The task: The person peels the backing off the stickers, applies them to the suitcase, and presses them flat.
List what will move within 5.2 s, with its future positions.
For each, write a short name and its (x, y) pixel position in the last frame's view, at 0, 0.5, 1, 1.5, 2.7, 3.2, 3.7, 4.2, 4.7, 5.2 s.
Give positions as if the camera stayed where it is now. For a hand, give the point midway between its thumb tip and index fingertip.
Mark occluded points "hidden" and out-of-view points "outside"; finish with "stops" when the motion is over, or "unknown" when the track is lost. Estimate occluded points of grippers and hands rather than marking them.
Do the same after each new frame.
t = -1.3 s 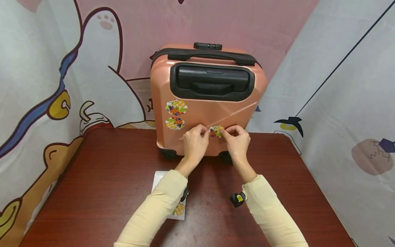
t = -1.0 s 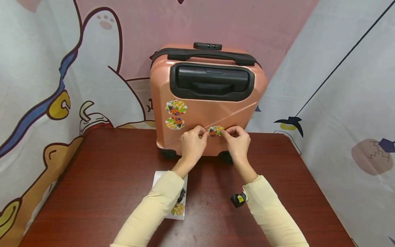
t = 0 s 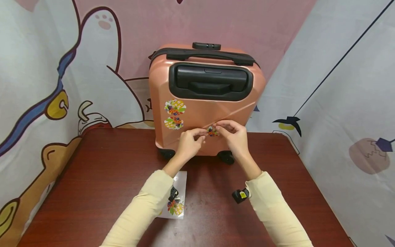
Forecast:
left hand: (210, 134) (211, 134) (210, 134) (211, 134) (211, 135) (211, 135) (209, 137) (200, 143) (190, 152) (176, 160)
right hand: (220, 126) (218, 135) (217, 136) (220, 127) (227, 133) (230, 131) (228, 134) (223, 143) (214, 154) (205, 166)

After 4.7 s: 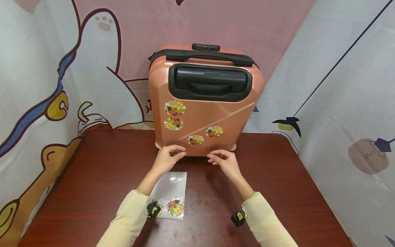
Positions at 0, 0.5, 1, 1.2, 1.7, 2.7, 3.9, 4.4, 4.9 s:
round fruit sticker: (175, 207) (175, 207) (175, 207) (175, 207) (175, 207) (176, 202) (180, 194) stops
round fruit sticker: (157, 209) (157, 209) (157, 209) (157, 209) (157, 209) (155, 203) (161, 196) stops
white sticker backing sheet: (168, 194) (168, 194) (168, 194) (168, 194) (166, 195) (168, 190) (172, 185) stops
left hand: (189, 152) (176, 160) (162, 172) (158, 177) (155, 191) (158, 194) (162, 189) stops
right hand: (214, 155) (205, 166) (198, 176) (195, 181) (190, 191) (187, 194) (187, 189) stops

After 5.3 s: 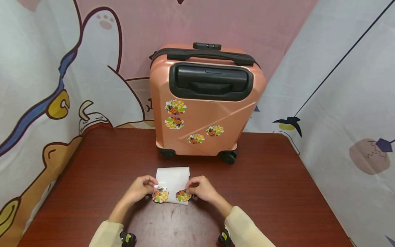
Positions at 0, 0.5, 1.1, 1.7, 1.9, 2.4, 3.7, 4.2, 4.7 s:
round fruit sticker: (183, 196) (187, 189) (190, 172) (189, 165) (192, 157) (196, 135) (202, 110) stops
left hand: (161, 188) (159, 183) (179, 168) (188, 165) (189, 158) (195, 134) (199, 107) (199, 107) (198, 113)
right hand: (190, 191) (195, 186) (200, 170) (199, 163) (201, 156) (208, 134) (215, 109) (215, 108) (214, 112)

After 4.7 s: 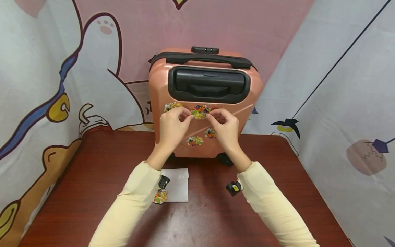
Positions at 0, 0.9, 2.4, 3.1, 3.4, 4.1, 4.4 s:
left hand: (196, 115) (196, 117) (196, 119) (189, 130) (180, 140) (160, 169) (158, 181)
right hand: (212, 114) (206, 117) (212, 121) (208, 140) (203, 157) (196, 180) (193, 185)

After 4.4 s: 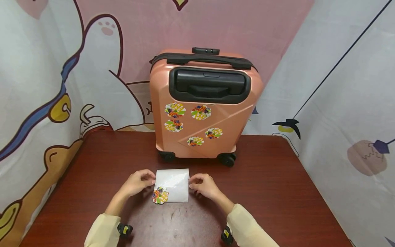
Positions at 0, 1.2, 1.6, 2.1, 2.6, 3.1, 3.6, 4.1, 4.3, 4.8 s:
round fruit sticker: (160, 196) (164, 191) (168, 190) (170, 190) (170, 189) (172, 191) (177, 190) (180, 187) (181, 185) (185, 185)
left hand: (159, 181) (164, 185) (169, 184) (173, 185) (174, 183) (172, 183) (164, 184) (164, 182) (170, 183) (181, 187)
right hand: (193, 185) (190, 184) (183, 184) (180, 185) (182, 187) (182, 188) (187, 186) (191, 185) (192, 183) (195, 182)

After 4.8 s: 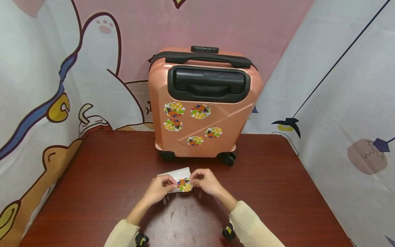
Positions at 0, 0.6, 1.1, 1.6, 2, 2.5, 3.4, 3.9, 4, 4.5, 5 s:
round fruit sticker: (185, 185) (192, 178) (199, 164) (206, 154) (210, 149) (211, 145) stops
left hand: (181, 187) (189, 180) (197, 165) (205, 153) (208, 148) (209, 144) (208, 144) (209, 149) stops
right hand: (195, 182) (202, 176) (209, 164) (217, 154) (220, 148) (222, 145) (222, 144) (219, 148) (217, 149) (217, 142) (215, 148)

